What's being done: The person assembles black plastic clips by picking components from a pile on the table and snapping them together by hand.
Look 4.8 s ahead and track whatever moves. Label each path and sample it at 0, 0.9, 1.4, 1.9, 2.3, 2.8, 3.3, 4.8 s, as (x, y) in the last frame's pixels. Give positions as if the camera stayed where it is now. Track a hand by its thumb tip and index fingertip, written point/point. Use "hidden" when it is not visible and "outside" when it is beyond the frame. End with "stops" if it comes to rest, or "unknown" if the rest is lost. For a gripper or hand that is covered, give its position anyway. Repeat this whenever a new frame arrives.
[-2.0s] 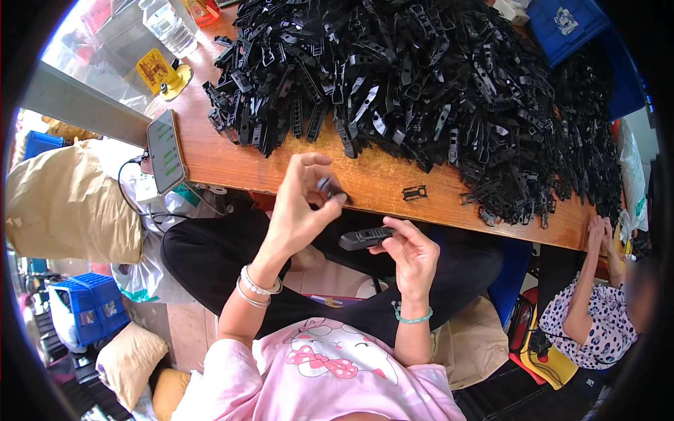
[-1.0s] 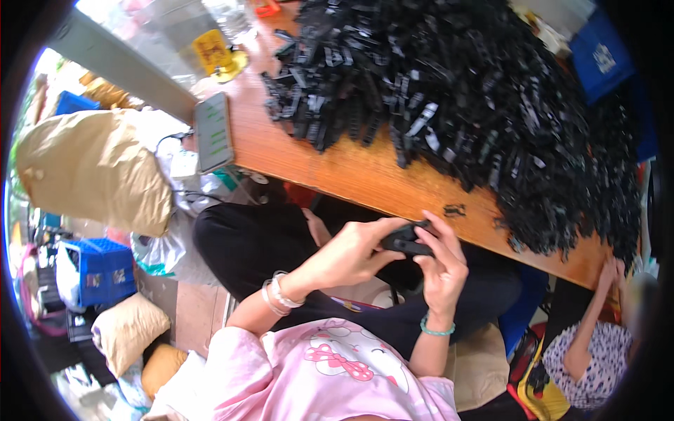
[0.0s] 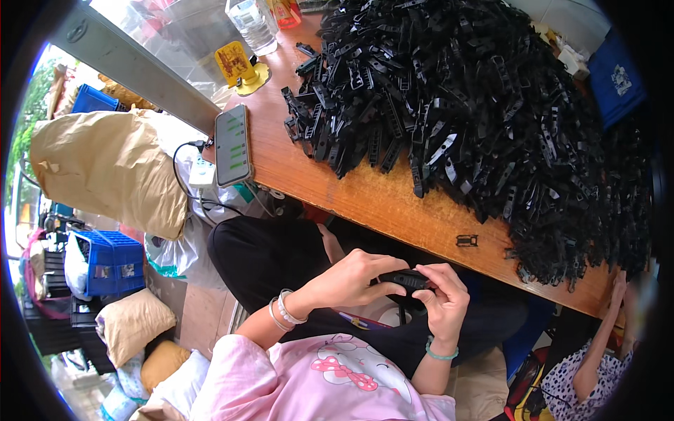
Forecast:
small black clip latch: (467, 241) (467, 241) (468, 238) (421, 250) (446, 246) (425, 242) hidden hidden
black clip frame: hidden (287, 129) (403, 229) (411, 250) (439, 246) (418, 241) (416, 246) (414, 262)
black ribbed clip arm: hidden hidden hidden hidden (405, 178) (408, 232) (406, 237) (413, 260)
left hand: (402, 295)/(405, 268) (285, 130)/(277, 138) (402, 241)/(399, 218) (410, 257)/(413, 238) (410, 194)/(402, 190) (397, 211)/(398, 235) (414, 230)/(411, 244) (407, 271)/(414, 240)
right hand: (411, 286)/(418, 269) (425, 273)/(421, 273) (468, 248)/(473, 237) (419, 270)/(424, 257) (444, 259)/(446, 254) (429, 250)/(427, 246) (419, 256)/(424, 255) (423, 270)/(432, 252)

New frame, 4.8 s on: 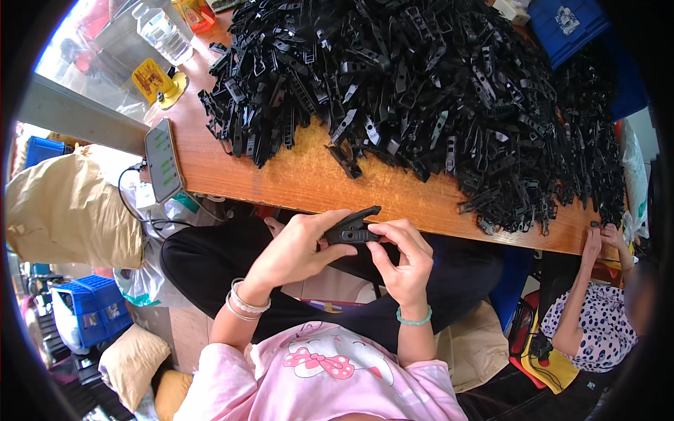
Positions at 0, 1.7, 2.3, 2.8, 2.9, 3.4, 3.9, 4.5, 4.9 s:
black clip frame: hidden (212, 109) (254, 161) (358, 216) (360, 215) (372, 234) (356, 230) (354, 252) (391, 237)
small black clip latch: hidden hidden (461, 206) (426, 198) (427, 194) (384, 235) (393, 235) (357, 252) (393, 237)
left hand: (351, 247)/(352, 213) (222, 122)/(214, 125) (235, 157)/(248, 131) (359, 220)/(359, 190) (363, 226)/(361, 195) (378, 250)/(376, 226) (342, 217)/(361, 208) (362, 219)/(388, 230) (366, 201)/(360, 196)
right hand: (369, 243)/(372, 223) (387, 251)/(383, 242) (462, 215)/(468, 205) (422, 220)/(420, 199) (423, 217)/(419, 197) (383, 245)/(391, 224) (393, 245)/(400, 222) (372, 273)/(372, 246) (392, 246)/(394, 242)

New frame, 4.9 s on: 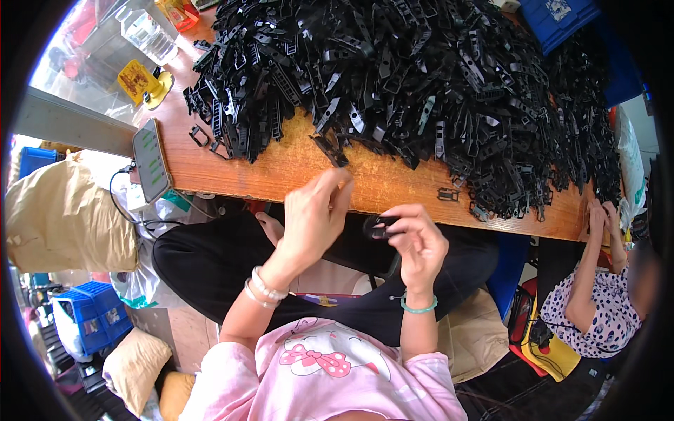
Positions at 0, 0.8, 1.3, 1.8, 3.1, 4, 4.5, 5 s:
black clip frame: (380, 226) (353, 211) (339, 228) (331, 226) (342, 250) hidden hidden hidden
small black clip latch: (382, 226) (355, 212) hidden hidden hidden hidden hidden hidden
black ribbed clip arm: (331, 151) (348, 204) (334, 225) (328, 224) (339, 250) hidden hidden hidden
black clip lever: hidden hidden hidden (248, 114) (337, 241) hidden hidden hidden
small black clip latch: (448, 195) (448, 195) (448, 195) (448, 195) (448, 195) (405, 199) (341, 235) (362, 220)
black clip frame: (220, 151) (220, 151) (220, 151) (220, 151) (220, 151) (287, 193) (337, 233) (360, 218)
left hand: (355, 191)/(348, 186) (336, 203)/(345, 211) (351, 233)/(345, 231) (274, 128)/(264, 122) (341, 265)/(341, 228) (289, 199)/(286, 180) (332, 238)/(334, 220) (238, 141)/(222, 149)
right hand: (382, 236)/(384, 232) (365, 204)/(365, 218) (355, 228)/(353, 211) (347, 227)/(342, 216) (352, 247)/(352, 222) (410, 210)/(415, 201) (345, 253)/(344, 239) (367, 229)/(366, 222)

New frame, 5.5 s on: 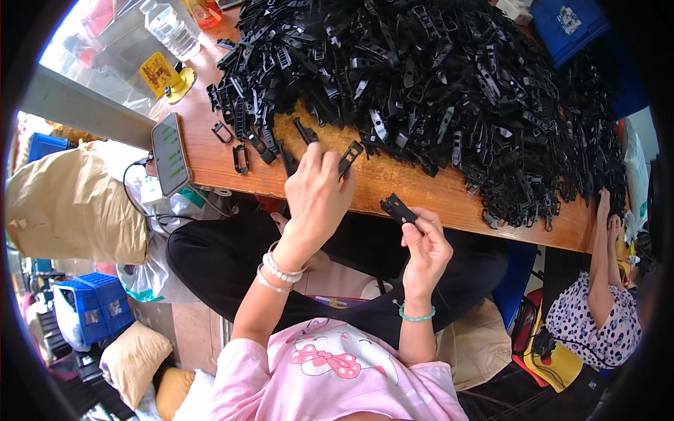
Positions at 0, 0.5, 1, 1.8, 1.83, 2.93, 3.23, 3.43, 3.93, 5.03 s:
small black clip latch: (401, 210) (374, 221) (383, 222) hidden hidden hidden hidden hidden hidden hidden
black clip frame: (398, 209) (370, 219) (380, 221) (374, 231) (376, 232) (364, 244) (365, 252) (360, 259) hidden hidden
black ribbed clip arm: (349, 159) (368, 231) (370, 212) (372, 228) (375, 229) (364, 242) (365, 251) (360, 258) hidden hidden
black clip lever: (286, 160) (286, 160) (286, 160) (286, 160) (286, 160) (367, 224) (361, 245) (357, 253) hidden hidden
black clip frame: (240, 159) (240, 159) (240, 159) (240, 159) (240, 159) (240, 159) (240, 159) (240, 159) (228, 146) (379, 223)
small black clip latch: hidden hidden hidden hidden hidden hidden hidden hidden (488, 219) (380, 224)
left hand: (348, 169)/(339, 164) (369, 234)/(366, 215) (349, 204)/(357, 203) (373, 234)/(370, 228) (368, 234)/(365, 226) (353, 253)/(365, 215) (359, 265)/(366, 233) (332, 232)/(333, 214) (232, 160)/(227, 158) (376, 232)/(381, 208)
right hand: (403, 222)/(404, 217) (386, 221)/(380, 218) (396, 226)/(397, 229) (382, 237)/(388, 220) (382, 236)/(387, 219) (378, 246)/(383, 227) (378, 250)/(382, 227) (375, 257)/(375, 236) (485, 228)/(493, 224) (388, 236)/(390, 225)

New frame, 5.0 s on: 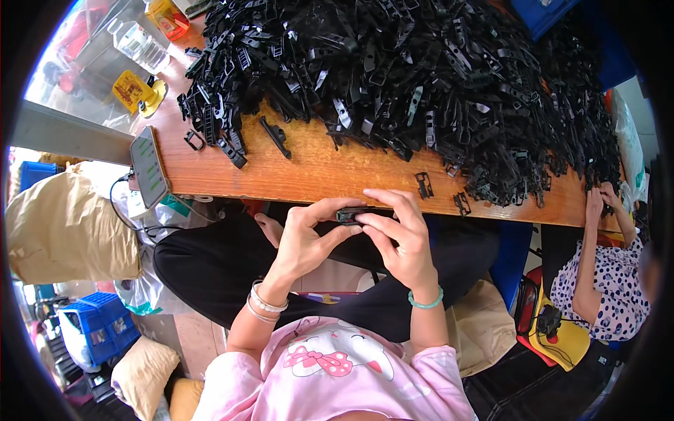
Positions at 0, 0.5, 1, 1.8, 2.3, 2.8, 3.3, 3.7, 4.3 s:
black clip lever: (276, 137) (276, 137) (276, 137) (276, 137) (281, 138) (331, 197) (339, 219) (336, 241) hidden
black clip frame: (349, 216) (376, 210) (372, 201) (353, 217) (357, 218) (345, 218) (340, 237) (341, 247) hidden
small black clip latch: (355, 216) (379, 210) (374, 202) hidden hidden hidden hidden hidden hidden
black ribbed clip arm: (342, 113) (345, 108) (334, 179) (351, 214) (358, 213) (346, 217) (343, 236) (346, 244) hidden
left hand: (352, 225)/(355, 200) (348, 136)/(352, 123) (342, 174)/(345, 166) (367, 221)/(361, 214) (270, 142)/(279, 125) (324, 205)/(327, 183) (334, 246)/(340, 211) (332, 242)/(334, 216) (195, 143)/(189, 148)
right hand: (365, 228)/(365, 216) (385, 216)/(381, 217) (382, 208)/(378, 205) (364, 223)/(368, 217) (372, 220)/(370, 214) (354, 221)/(353, 211) (351, 228)/(358, 206) (361, 243)/(363, 224) (419, 203)/(422, 198)

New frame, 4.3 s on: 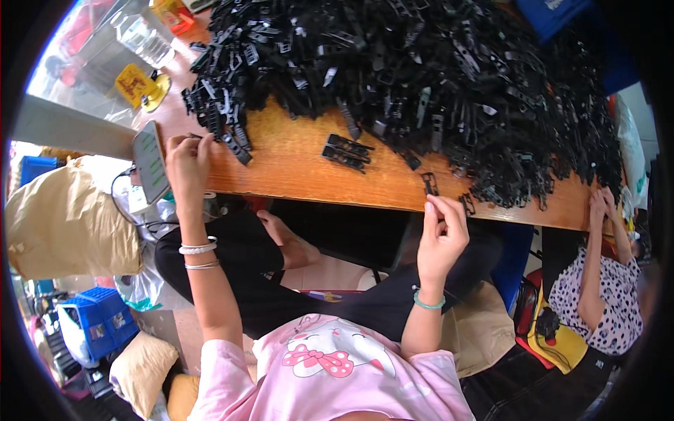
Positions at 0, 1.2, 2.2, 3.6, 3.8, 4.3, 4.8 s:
black clip frame: (195, 139) (333, 222) (378, 203) (355, 198) (351, 201) (346, 223) (354, 242)
small black clip latch: (430, 184) (342, 222) (382, 204) hidden hidden hidden hidden
black ribbed clip arm: (344, 159) (344, 159) (357, 177) (355, 195) (351, 197) (346, 221) (354, 241)
black clip lever: hidden hidden hidden (296, 148) (311, 179) (346, 203) (347, 236)
left hand: (203, 137)/(196, 142) (329, 231)/(331, 191) (340, 183)/(337, 173) (291, 151)/(291, 139) (299, 182)/(298, 166) (335, 231)/(340, 192) (341, 243)/(340, 221)
right hand: (426, 203)/(429, 199) (354, 236)/(352, 225) (385, 215)/(385, 213) (371, 202)/(368, 188) (370, 203)/(364, 190) (360, 227)/(364, 205) (365, 239)/(364, 222)

